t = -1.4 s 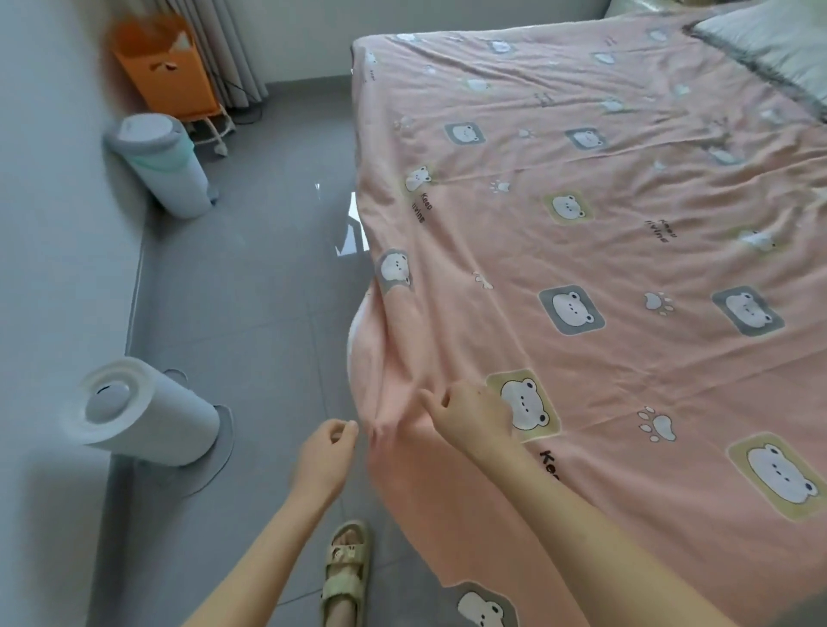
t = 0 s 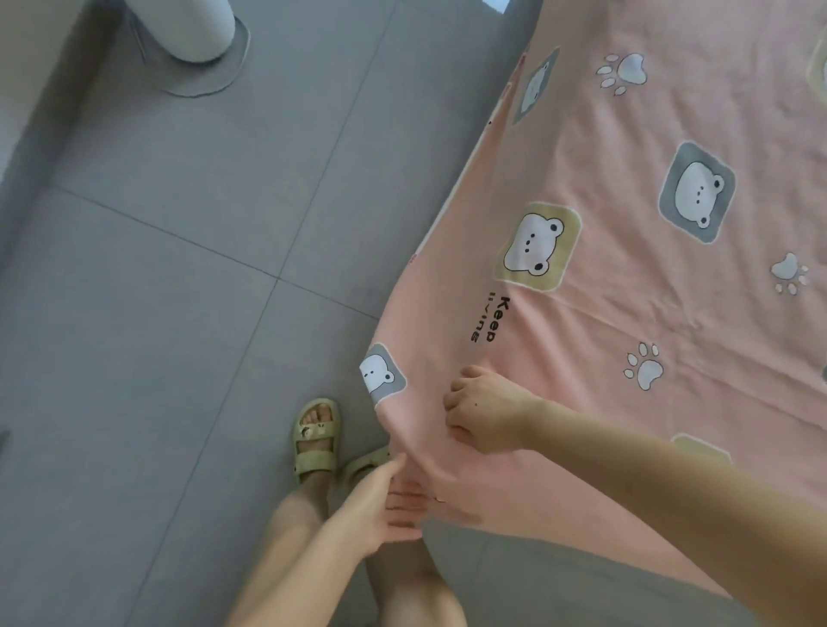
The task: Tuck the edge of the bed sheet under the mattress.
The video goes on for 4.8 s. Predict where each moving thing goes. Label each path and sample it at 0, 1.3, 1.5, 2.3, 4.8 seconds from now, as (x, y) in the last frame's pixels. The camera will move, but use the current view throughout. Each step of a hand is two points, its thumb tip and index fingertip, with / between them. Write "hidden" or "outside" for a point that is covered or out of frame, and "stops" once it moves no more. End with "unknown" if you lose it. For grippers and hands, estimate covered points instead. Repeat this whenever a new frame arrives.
pink bear-print bed sheet: (633, 284) (602, 395) (610, 412) (628, 437) (680, 368)
left hand: (411, 457)/(427, 496) (437, 505)/(476, 485) (429, 517)/(437, 527) (410, 472)/(435, 469) (530, 347)/(548, 335)
right hand: (453, 424)/(479, 436) (475, 483)/(516, 479) (477, 478)/(521, 478) (511, 531)/(550, 489) (536, 380)/(548, 342)

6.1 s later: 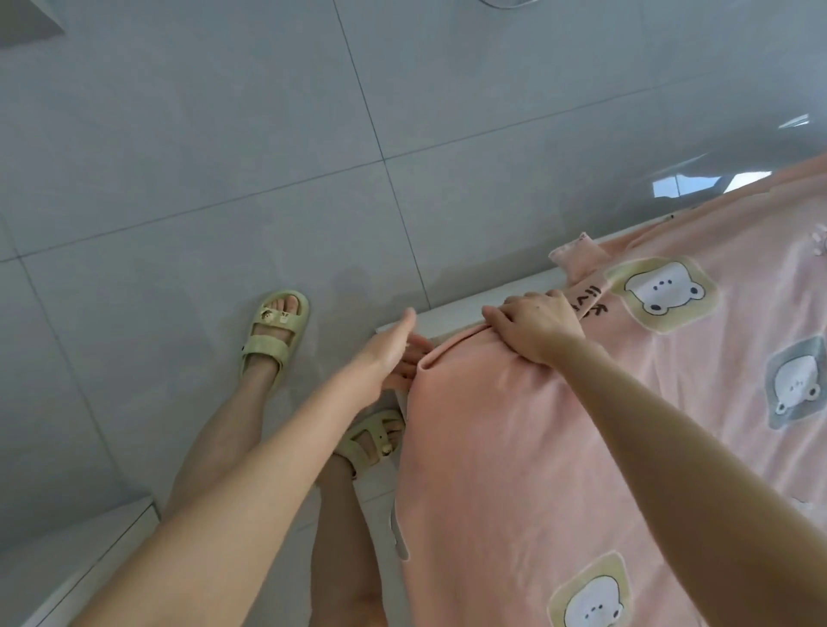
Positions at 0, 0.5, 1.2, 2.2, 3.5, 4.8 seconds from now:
pink bear-print bed sheet: (620, 427) (700, 440) (730, 328) (750, 337) (716, 374) outside
left hand: (416, 310)/(438, 349) (511, 296)/(497, 334) (551, 292)/(551, 313) (644, 249)/(653, 280) (580, 274)/(572, 298) (647, 239)/(649, 254)
right hand: (484, 304)/(489, 324) (629, 294)/(614, 303) (637, 242)/(597, 271) (661, 246)/(652, 280) (589, 274)/(578, 285) (753, 347)/(755, 342)

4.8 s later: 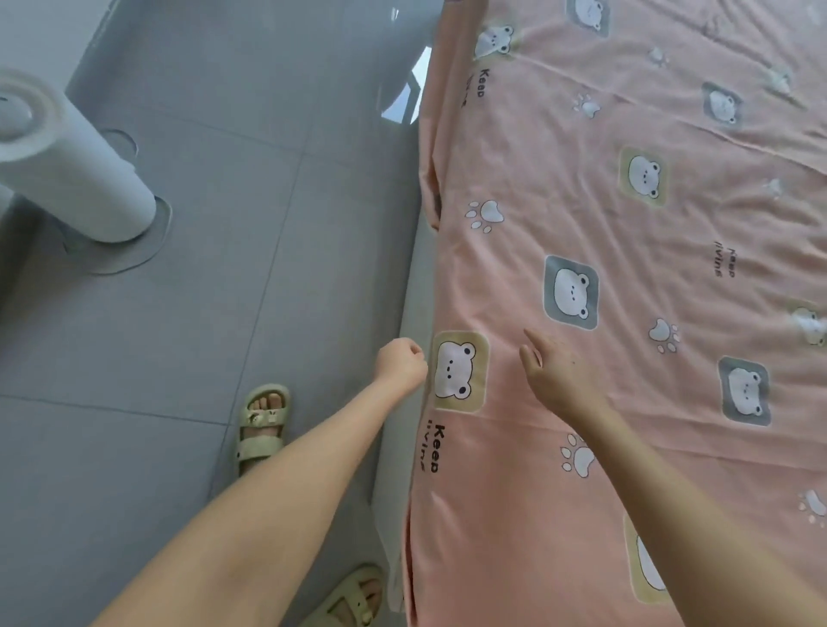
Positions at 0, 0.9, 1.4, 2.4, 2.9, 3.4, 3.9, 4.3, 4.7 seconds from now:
pink bear-print bed sheet: (633, 284) (547, 123) (523, 127) (532, 109) (541, 114) (547, 117) (543, 124) stops
left hand: (410, 356)/(423, 360) (428, 205)/(426, 219) (452, 192)/(440, 200) (428, 186)/(435, 191) (461, 191)/(445, 200) (490, 166)/(504, 154) (459, 199)/(472, 223) (465, 221)/(482, 246) (451, 244)/(474, 267)
right hand: (525, 347)/(525, 325) (458, 192)/(474, 191) (451, 169)/(469, 176) (449, 178)/(463, 179) (491, 171)/(498, 156) (495, 149)/(511, 148) (458, 156)/(477, 155) (452, 160)/(476, 154) (452, 156)/(473, 165)

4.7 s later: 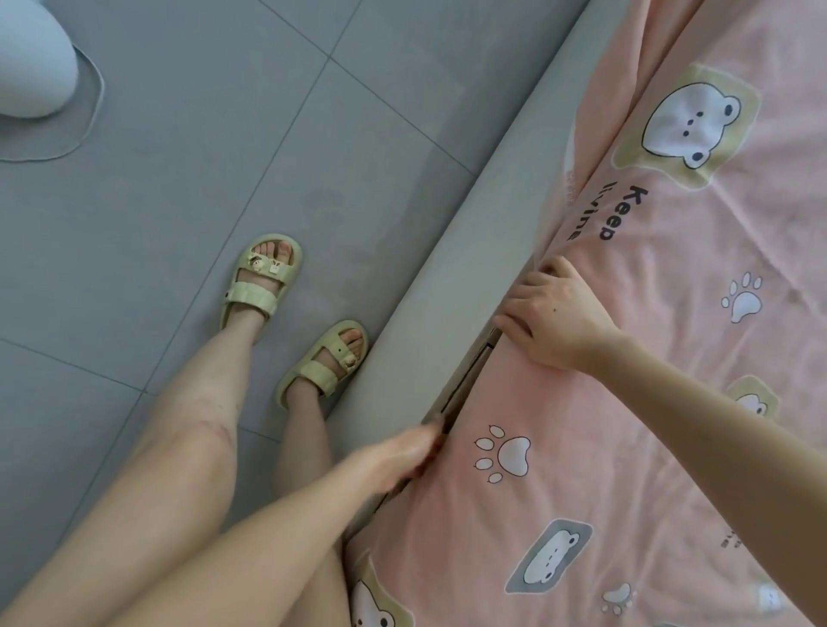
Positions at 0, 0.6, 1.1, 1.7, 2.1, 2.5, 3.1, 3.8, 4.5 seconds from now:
pink bear-print bed sheet: (659, 336) outside outside outside outside outside outside outside outside
left hand: (440, 410)/(455, 447) (467, 196)/(477, 202) (616, 58)/(567, 107) (638, 22)/(639, 6) outside (687, 26)/(690, 5) (722, 25)/(760, 38) outside/(741, 52) outside
right hand: (502, 303)/(526, 322) (640, 182)/(632, 200) (698, 17)/(706, 24) outside/(715, 26) (679, 32)/(708, 28) outside outside outside outside

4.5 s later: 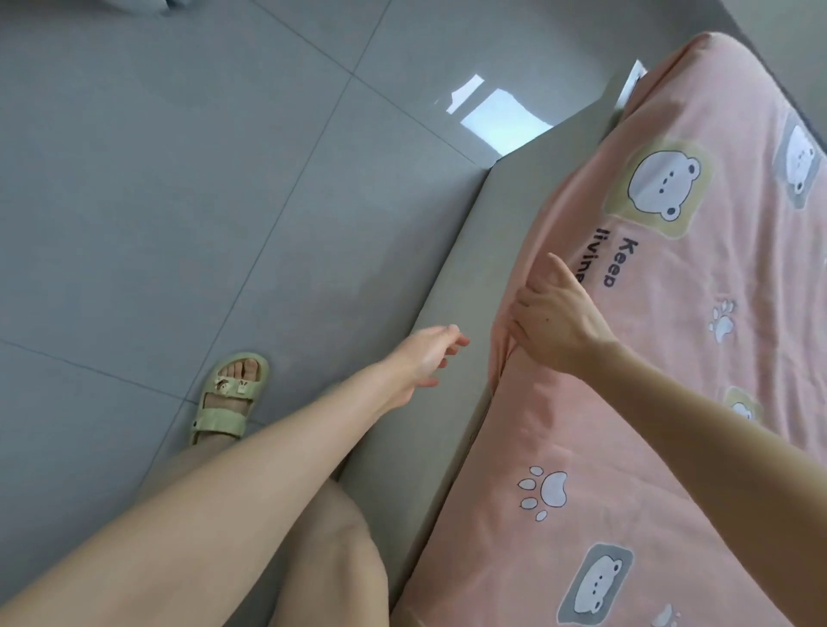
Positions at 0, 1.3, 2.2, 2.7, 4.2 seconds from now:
pink bear-print bed sheet: (646, 349) (681, 291) (705, 301) (707, 246) (716, 249)
left hand: (455, 328)/(469, 341) (531, 321)/(548, 301) (578, 181)/(597, 217) (606, 164)/(606, 188) (593, 100)/(595, 110)
right hand: (513, 312)/(535, 328) (532, 304)/(551, 310) (625, 219)/(611, 229) (653, 131)/(639, 148) (636, 106)/(624, 122)

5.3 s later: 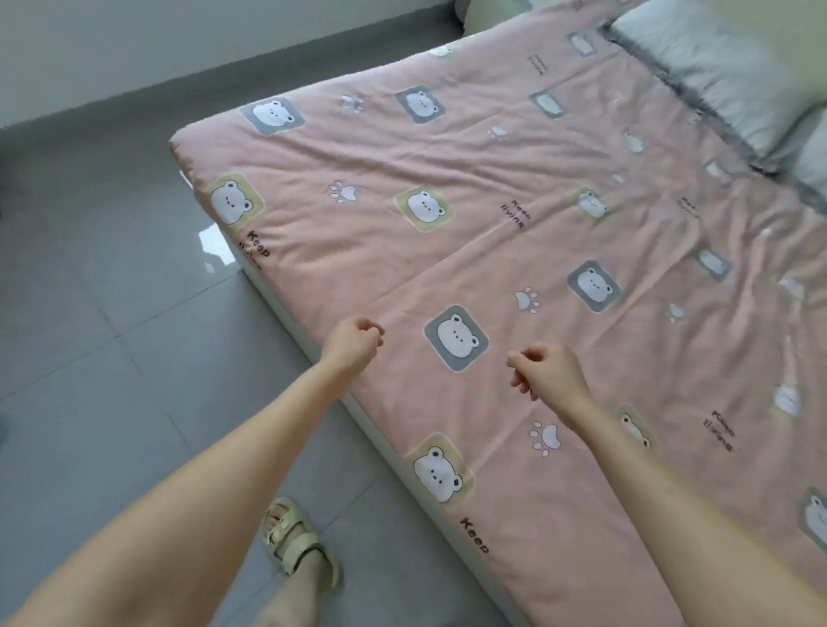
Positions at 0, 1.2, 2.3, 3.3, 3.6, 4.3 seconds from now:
pink bear-print bed sheet: (569, 271) (569, 271) (569, 271) (569, 271) (569, 271) outside
left hand: (371, 334)/(387, 334) outside outside outside outside outside
right hand: (511, 360)/(510, 374) outside outside outside outside outside

